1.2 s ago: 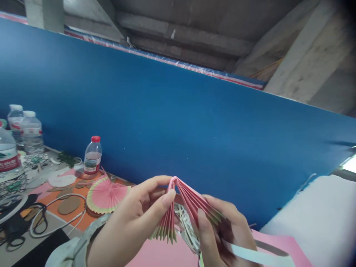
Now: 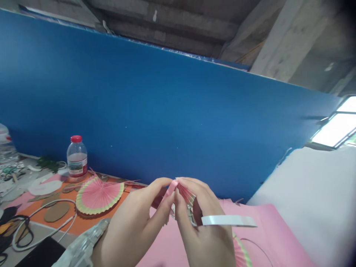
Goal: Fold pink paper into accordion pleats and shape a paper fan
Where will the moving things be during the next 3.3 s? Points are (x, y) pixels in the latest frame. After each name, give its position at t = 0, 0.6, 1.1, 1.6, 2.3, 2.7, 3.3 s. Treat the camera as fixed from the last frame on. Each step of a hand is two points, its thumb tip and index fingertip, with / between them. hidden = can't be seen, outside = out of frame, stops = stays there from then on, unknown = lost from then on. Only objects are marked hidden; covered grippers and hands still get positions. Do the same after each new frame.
pink pleated paper fan: (178, 197) (176, 204) (168, 227) (163, 231) (160, 225) (156, 229) (157, 219)
white tape strip: (229, 220) (242, 244) (230, 258) (218, 256) (212, 241) (220, 246) (234, 249)
left hand: (174, 196)/(183, 184) (180, 196)/(189, 203) (169, 196)/(172, 207) (169, 194)/(169, 205) (172, 188)/(171, 195) (169, 188)/(167, 198) (173, 199)/(175, 184)
right hand: (183, 195)/(177, 181) (187, 196)/(180, 185) (186, 201)/(174, 195) (183, 202)/(174, 197) (180, 196)/(173, 188) (180, 203)/(180, 184) (187, 199)/(178, 200)

